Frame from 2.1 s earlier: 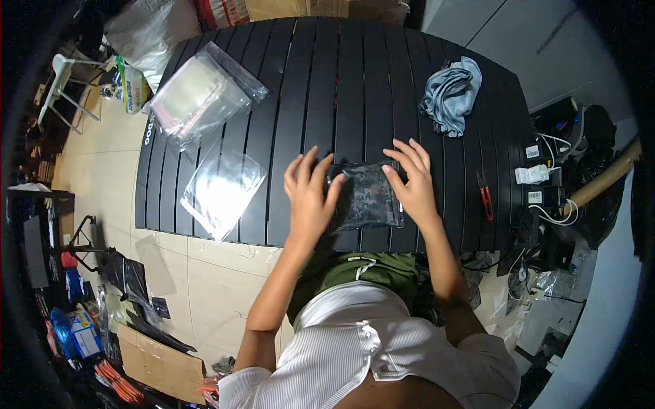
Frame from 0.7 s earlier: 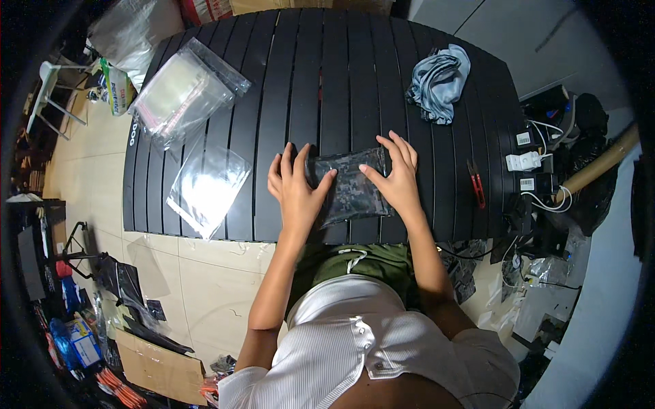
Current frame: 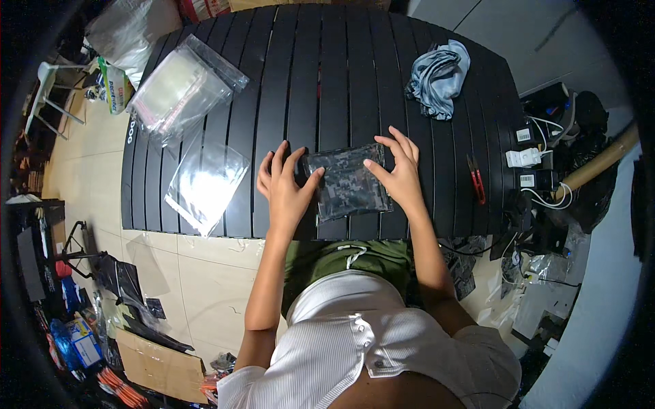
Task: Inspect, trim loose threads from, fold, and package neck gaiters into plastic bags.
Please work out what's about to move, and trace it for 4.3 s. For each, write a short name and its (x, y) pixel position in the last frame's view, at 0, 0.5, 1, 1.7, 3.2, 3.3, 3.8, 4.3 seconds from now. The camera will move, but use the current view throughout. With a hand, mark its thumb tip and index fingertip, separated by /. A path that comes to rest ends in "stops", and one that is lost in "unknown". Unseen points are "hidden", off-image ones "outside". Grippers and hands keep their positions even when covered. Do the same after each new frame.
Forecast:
dark camouflage gaiter in clear plastic bag: (348, 183) (347, 184) (347, 185) (352, 182) (355, 182) (354, 179) (359, 162) (366, 157)
left hand: (319, 174)/(301, 152) (315, 175)/(302, 155) (302, 175)/(298, 156) (311, 167)/(300, 161) (314, 154)/(309, 153) (312, 150)/(308, 149) (311, 144)/(312, 138) (316, 156)/(316, 147)
right hand: (369, 164)/(380, 140) (370, 165)/(379, 141) (376, 165)/(378, 144) (381, 162)/(382, 142) (399, 153)/(401, 150) (404, 147)/(400, 148) (416, 143)/(417, 136) (420, 155)/(423, 138)

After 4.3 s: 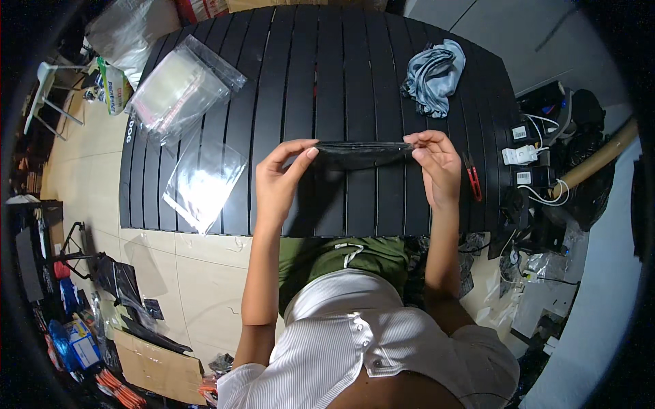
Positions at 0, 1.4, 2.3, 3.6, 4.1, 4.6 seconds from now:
dark camouflage gaiter in clear plastic bag: (362, 153) (363, 159) (362, 197) (363, 167) (334, 157) (331, 154)
left hand: (312, 152)/(313, 144) (313, 156)/(314, 149) (315, 158)/(315, 164) (311, 164)/(312, 159) (284, 169)/(280, 163) (330, 157)/(320, 130)
right hand: (415, 152)/(418, 135) (408, 159)/(411, 155) (417, 160)/(416, 167) (416, 168)/(412, 165) (407, 168)/(400, 163) (345, 158)/(342, 128)

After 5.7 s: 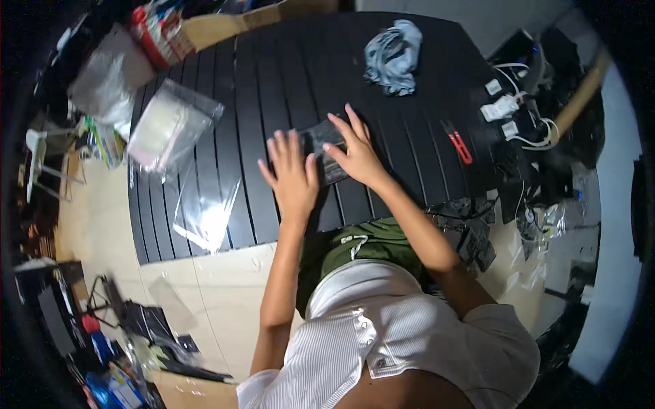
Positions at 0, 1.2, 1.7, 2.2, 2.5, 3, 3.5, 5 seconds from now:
dark camouflage gaiter in clear plastic bag: (325, 151) (503, 234) hidden hidden hidden hidden hidden hidden
light blue neck gaiter with orange logo: (393, 57) (393, 57) (393, 57) (393, 57) (393, 57) (392, 53) (402, 51) (338, 181)
left hand: (307, 157)/(288, 135) (487, 204)/(492, 190) (396, 153)/(400, 141) (264, 172)/(257, 155) (249, 210)/(225, 195) (242, 197)/(222, 182) (255, 188)/(237, 171) (257, 193)/(249, 178)
right hand: (332, 144)/(335, 117) (519, 247)/(516, 238) (457, 233)/(457, 238) (457, 111)/(455, 106) (388, 105)/(396, 86) (398, 77)/(405, 59) (430, 33)/(438, 40) (435, 75)/(433, 62)

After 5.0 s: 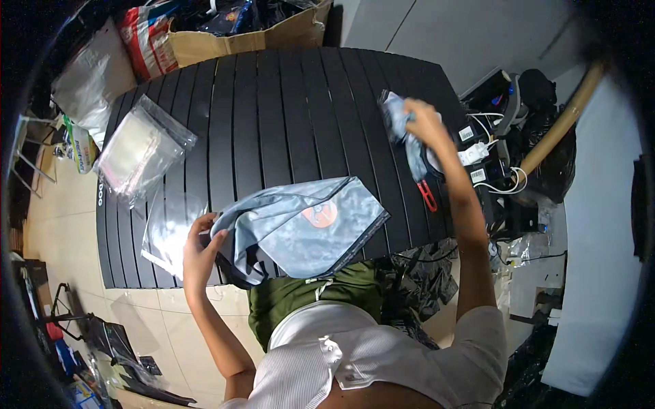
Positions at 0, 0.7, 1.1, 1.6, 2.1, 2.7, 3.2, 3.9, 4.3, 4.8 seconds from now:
light blue neck gaiter with orange logo: (302, 227) (297, 228) (296, 229) (303, 221) (298, 225) (284, 228) (285, 221) stops
crumpled light blue neck gaiter: (403, 128) (385, 91) stops
red thread snips: (426, 193) (426, 193) (427, 190) (428, 188) (430, 193) (375, 214) (287, 244) (276, 240) (291, 230) (279, 240)
left hand: (222, 233)/(215, 217) (215, 236)/(194, 213) (214, 242)/(194, 219) (198, 231)/(198, 226) (212, 223)/(212, 223) (231, 237)/(236, 230) (223, 237)/(241, 241) (237, 245)/(261, 256) (236, 246)/(252, 267) (243, 249)/(259, 256)
right hand: (407, 122)/(407, 109) (377, 206)/(387, 194) (403, 176)/(406, 170) (416, 164)/(429, 158) (425, 175)/(430, 183) (335, 195)/(337, 185) (269, 258)/(276, 233) (261, 254)/(281, 242) (268, 246)/(290, 236) (265, 258)/(283, 244)

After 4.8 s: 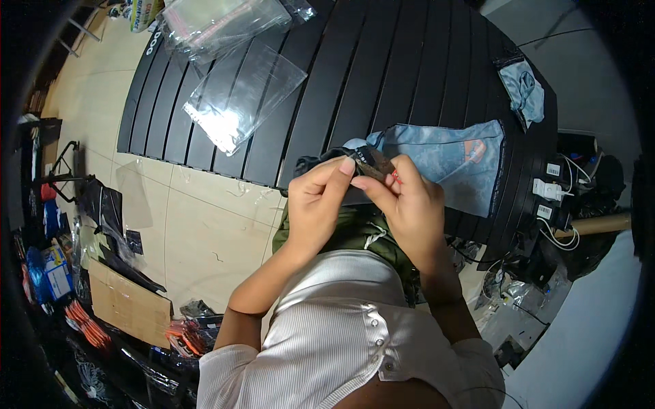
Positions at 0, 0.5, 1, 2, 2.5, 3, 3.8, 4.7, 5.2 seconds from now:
light blue neck gaiter with orange logo: (436, 158) (434, 160) (439, 155) (439, 128) (418, 120) (424, 120) (424, 125) (425, 125) (428, 129)
red thread snips: (379, 169) (373, 172) (408, 178) (549, 213) (483, 151) (386, 197) (403, 192) (380, 197) (531, 175)
left hand: (346, 162)/(356, 178) (346, 167)/(346, 173) (340, 161)/(342, 150) (292, 158)/(309, 146) (333, 162)/(347, 150) (345, 179)/(347, 155) (345, 180)/(351, 166) (339, 177)/(325, 184) (338, 166)/(338, 156)
right hand: (359, 183)/(387, 177) (360, 186)/(389, 182) (383, 186)/(415, 175) (571, 182)/(569, 183) (484, 152)/(478, 146) (374, 205)/(385, 194) (370, 189)/(391, 188) (367, 199)/(382, 196) (525, 164)/(522, 172)

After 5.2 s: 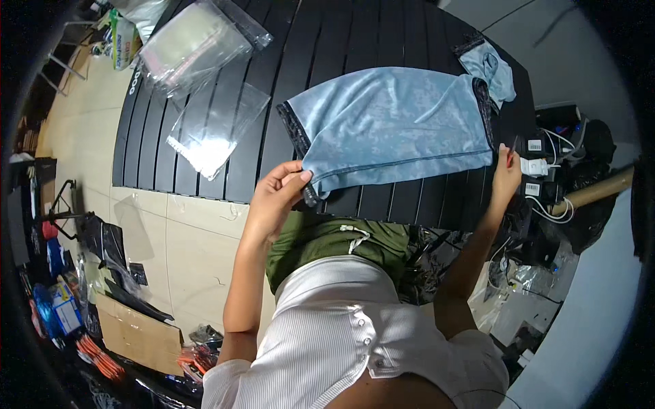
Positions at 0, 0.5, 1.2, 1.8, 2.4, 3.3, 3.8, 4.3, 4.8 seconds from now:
light blue neck gaiter with orange logo: (389, 127) (390, 127) (394, 134) (394, 139) (347, 140) (344, 134) (350, 133) (346, 135) (346, 138)
red thread snips: (511, 154) (498, 153) (504, 158) (519, 186) (460, 164) (433, 186) (415, 199) (443, 202) (413, 211)
left hand: (308, 176)/(309, 166) (317, 198)/(309, 150) (316, 214)/(309, 152) (314, 218)/(283, 144) (317, 147)/(322, 126) (395, 174)/(400, 184) (398, 186)/(397, 191) (393, 185)/(395, 195) (393, 183)/(401, 198)
right hand: (502, 144)/(502, 153) (489, 143)/(498, 154) (496, 155)/(502, 156) (527, 164)/(527, 169) (445, 170)/(445, 171) (457, 170)/(453, 176) (403, 214)/(426, 212) (423, 210)/(445, 217) (398, 218)/(429, 223)

